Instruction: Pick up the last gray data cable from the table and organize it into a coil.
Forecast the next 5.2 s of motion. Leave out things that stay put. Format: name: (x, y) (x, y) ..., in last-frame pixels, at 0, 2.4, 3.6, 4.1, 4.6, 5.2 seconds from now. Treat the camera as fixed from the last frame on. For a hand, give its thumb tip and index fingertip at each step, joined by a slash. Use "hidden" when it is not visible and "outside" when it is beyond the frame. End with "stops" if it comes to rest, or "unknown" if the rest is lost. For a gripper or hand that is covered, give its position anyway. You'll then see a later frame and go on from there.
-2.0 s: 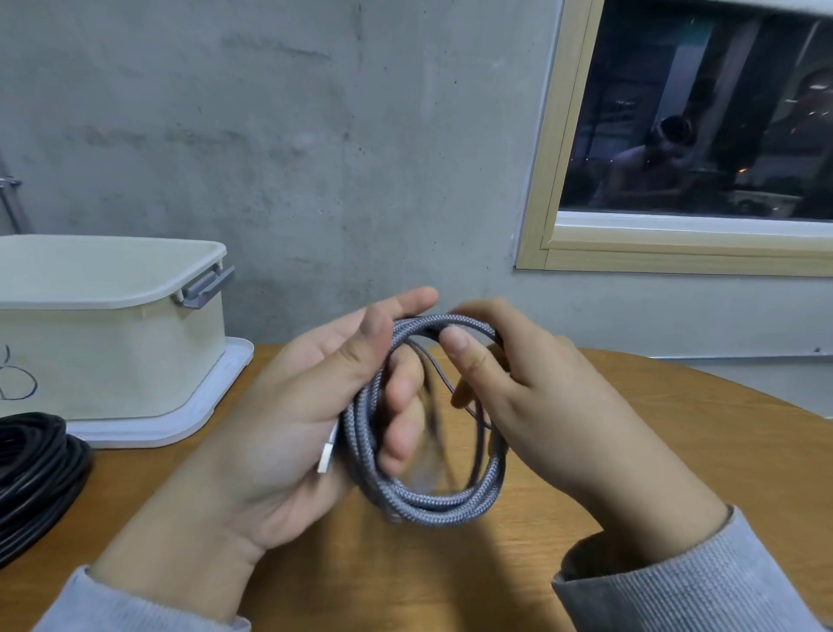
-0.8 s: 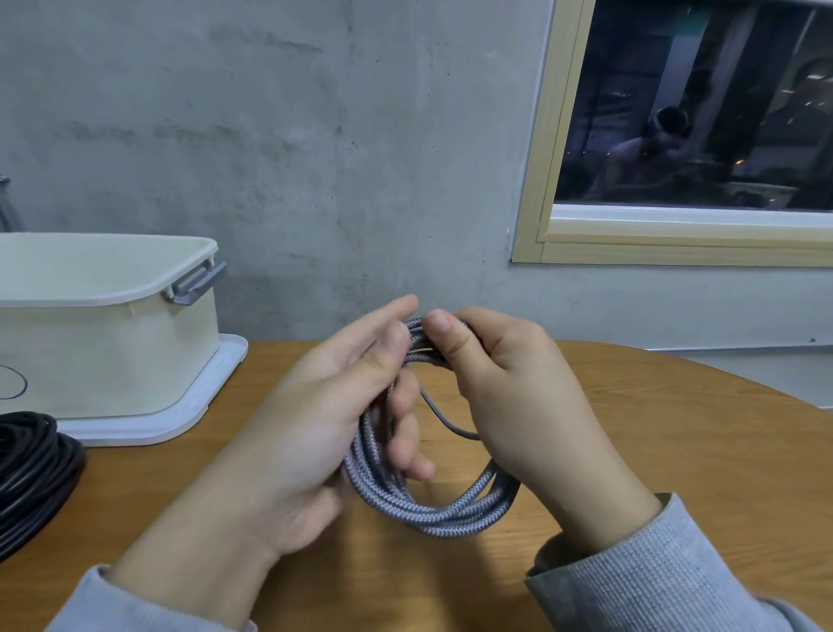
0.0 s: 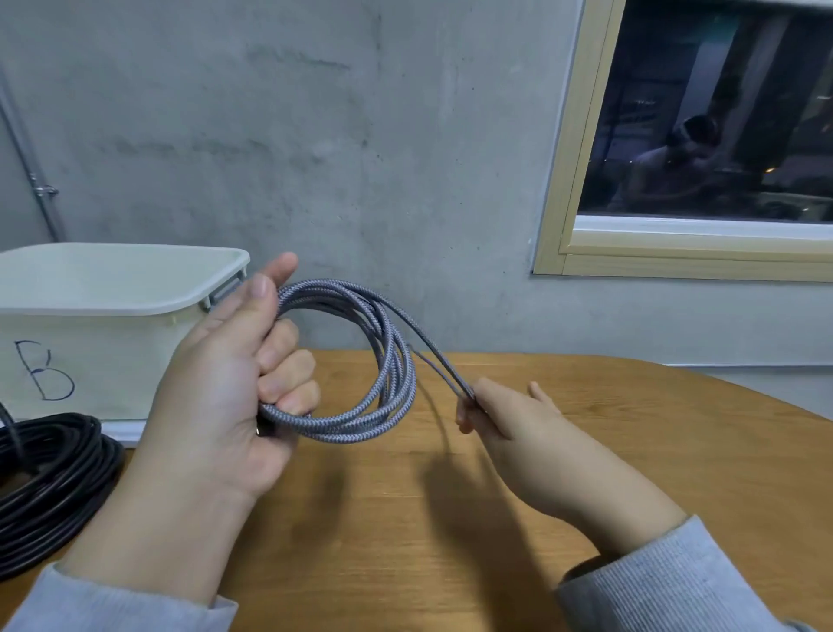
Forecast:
gray braided data cable: (341, 362) (375, 383) (463, 502) (429, 445) (453, 458) (423, 425)
left hand: (266, 269)/(297, 254) (375, 339)/(379, 340) (500, 468)/(484, 425) (423, 392)/(437, 359) (454, 400)/(497, 344) (401, 324)/(451, 294)
right hand: (480, 406)/(462, 420) (372, 482)/(368, 451) (477, 353)/(517, 396) (474, 359)/(466, 364) (504, 325)/(489, 340) (456, 342)/(471, 363)

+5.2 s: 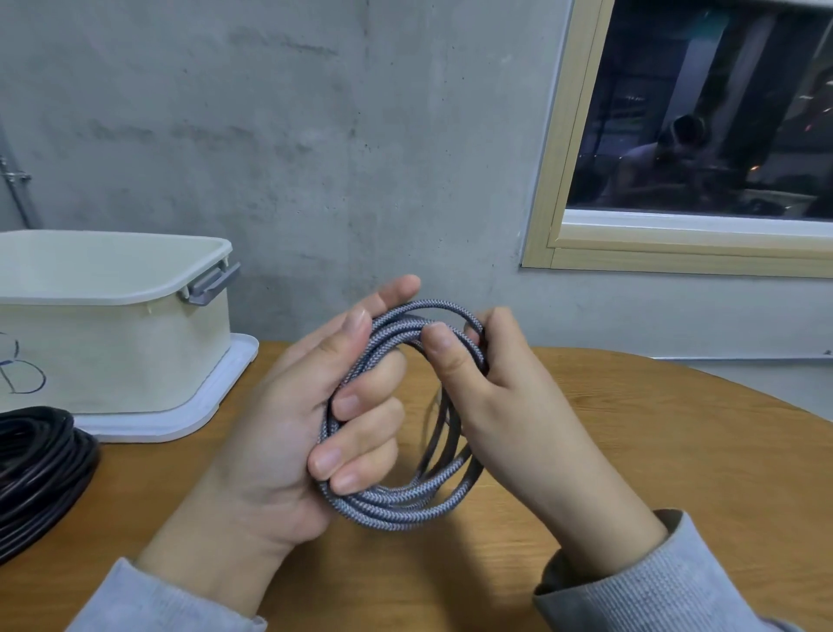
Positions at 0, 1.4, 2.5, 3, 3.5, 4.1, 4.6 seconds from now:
gray braided data cable: (404, 417) (455, 420) (465, 470) (456, 466) (426, 429) (433, 422) (443, 427)
left hand: (381, 313)/(434, 283) (437, 357)/(433, 294) (456, 353)/(493, 374) (459, 381)/(489, 368) (429, 332)/(444, 343) (417, 328)/(443, 294) (441, 350)/(453, 280)
right hand: (437, 331)/(455, 354) (483, 316)/(476, 373) (475, 317)/(470, 316) (509, 301)/(502, 301) (484, 315)/(481, 349) (485, 312)/(477, 360) (487, 310)/(478, 359)

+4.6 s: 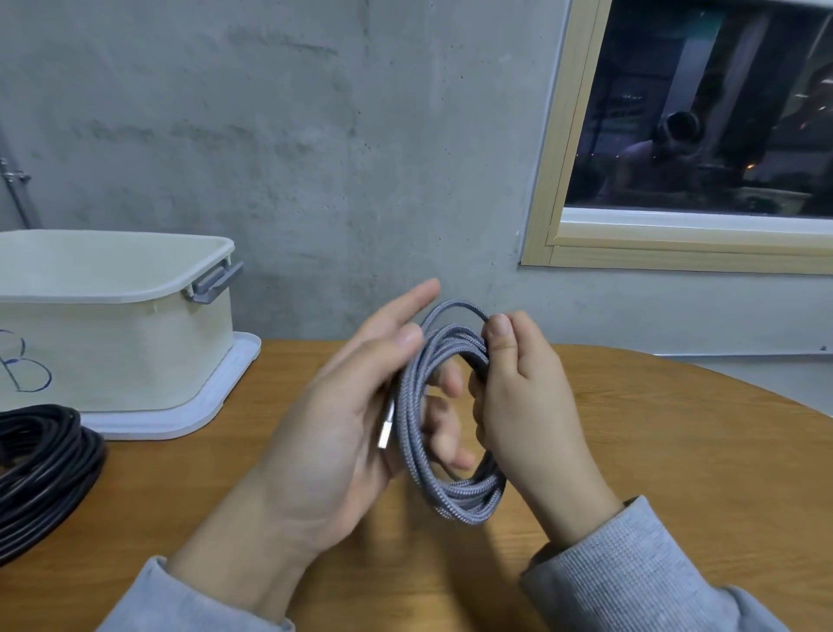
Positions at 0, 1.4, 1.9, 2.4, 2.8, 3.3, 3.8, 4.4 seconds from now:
gray braided data cable: (449, 420) (301, 311) (274, 306) (357, 361) (408, 409) (431, 420) (416, 408) (410, 418)
left hand: (448, 343)/(458, 276) (217, 227)/(224, 188) (268, 255)/(276, 235) (370, 310)/(380, 296) (392, 321)/(432, 308) (431, 366)/(468, 279) (424, 342)/(464, 258) (418, 327)/(459, 270)
right hand: (490, 305)/(482, 353) (443, 365)/(457, 382) (397, 401)/(335, 365) (388, 401)/(414, 370) (482, 315)/(487, 327) (475, 296)/(470, 348) (429, 341)/(429, 354) (436, 343)/(443, 374)

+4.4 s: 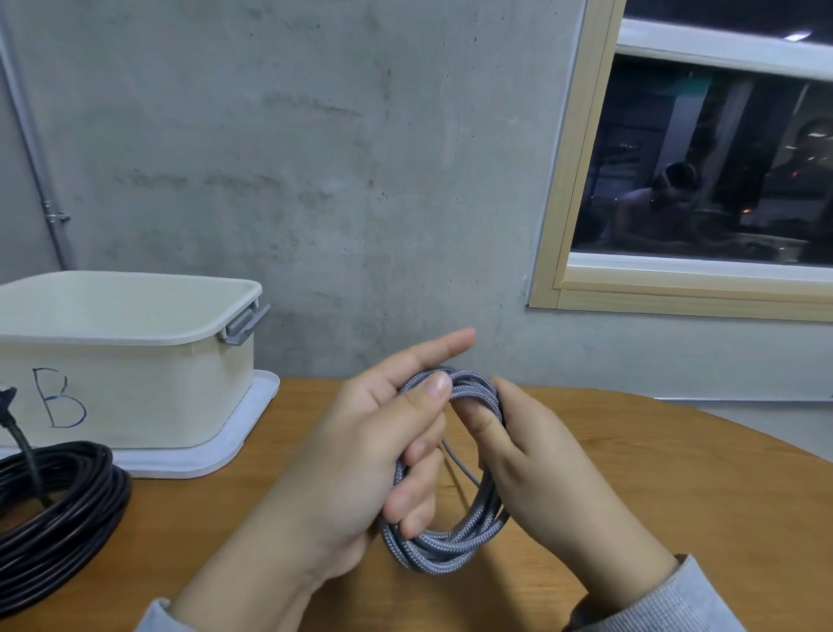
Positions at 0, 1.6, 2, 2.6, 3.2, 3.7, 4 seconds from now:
gray braided data cable: (445, 469) (417, 431) (427, 465) (438, 466) (450, 443) (328, 381) (312, 383)
left hand: (456, 385)/(491, 332) (458, 389)/(467, 380) (444, 392)/(471, 370) (438, 385)/(478, 375) (433, 360)/(457, 318) (262, 321)/(290, 316) (247, 330)/(277, 322)
right hand: (470, 397)/(469, 424) (400, 486)/(421, 469) (438, 442)/(448, 435) (468, 387)/(471, 406) (503, 373)/(472, 373) (468, 416)/(468, 421) (410, 455)/(411, 449)

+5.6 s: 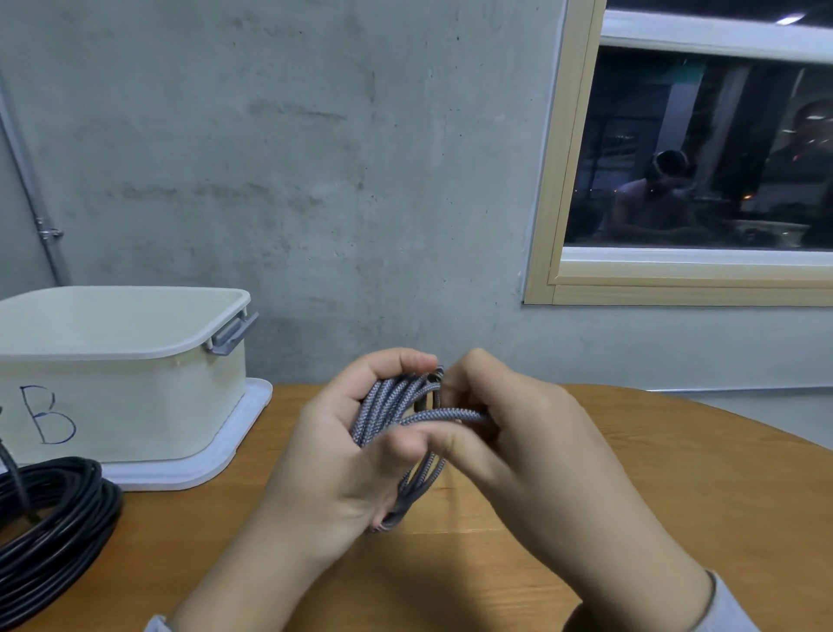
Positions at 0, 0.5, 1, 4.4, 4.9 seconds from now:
gray braided data cable: (401, 440) (415, 455) (428, 472) (385, 414) (440, 465)
left hand: (430, 481)/(447, 370) (437, 411)/(448, 365) (410, 398)/(449, 345) (457, 447)/(446, 418) (473, 453)/(459, 373)
right hand: (412, 446)/(445, 401) (485, 372)/(469, 383) (469, 362)/(469, 368) (415, 438)/(445, 425) (465, 378)/(436, 376)

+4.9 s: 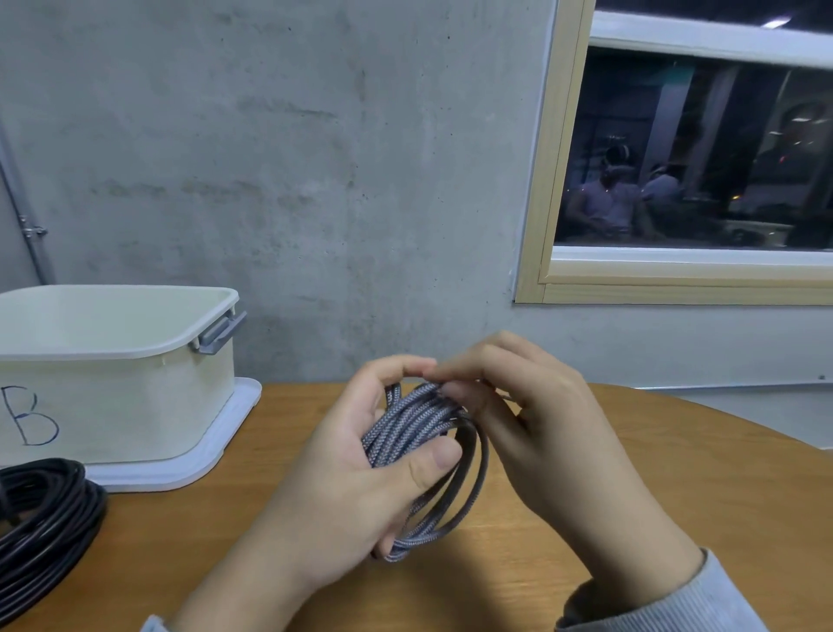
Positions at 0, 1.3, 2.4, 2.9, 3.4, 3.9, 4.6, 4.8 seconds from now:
gray braided data cable: (423, 463) (290, 406) (356, 423) (373, 425) (412, 485) (434, 494) (421, 475) (407, 465)
left hand: (454, 450)/(442, 371) (229, 352)/(236, 349) (343, 395)/(385, 383) (442, 434)/(408, 335) (435, 446)/(454, 340) (455, 463)/(487, 372) (374, 439)/(426, 379) (351, 432)/(402, 363)
right hand: (449, 376)/(420, 374) (388, 477)/(392, 483) (370, 420)/(390, 436) (414, 386)/(419, 391) (414, 441)/(388, 355) (435, 433)/(414, 424) (428, 438)/(453, 447) (413, 422)/(423, 425)

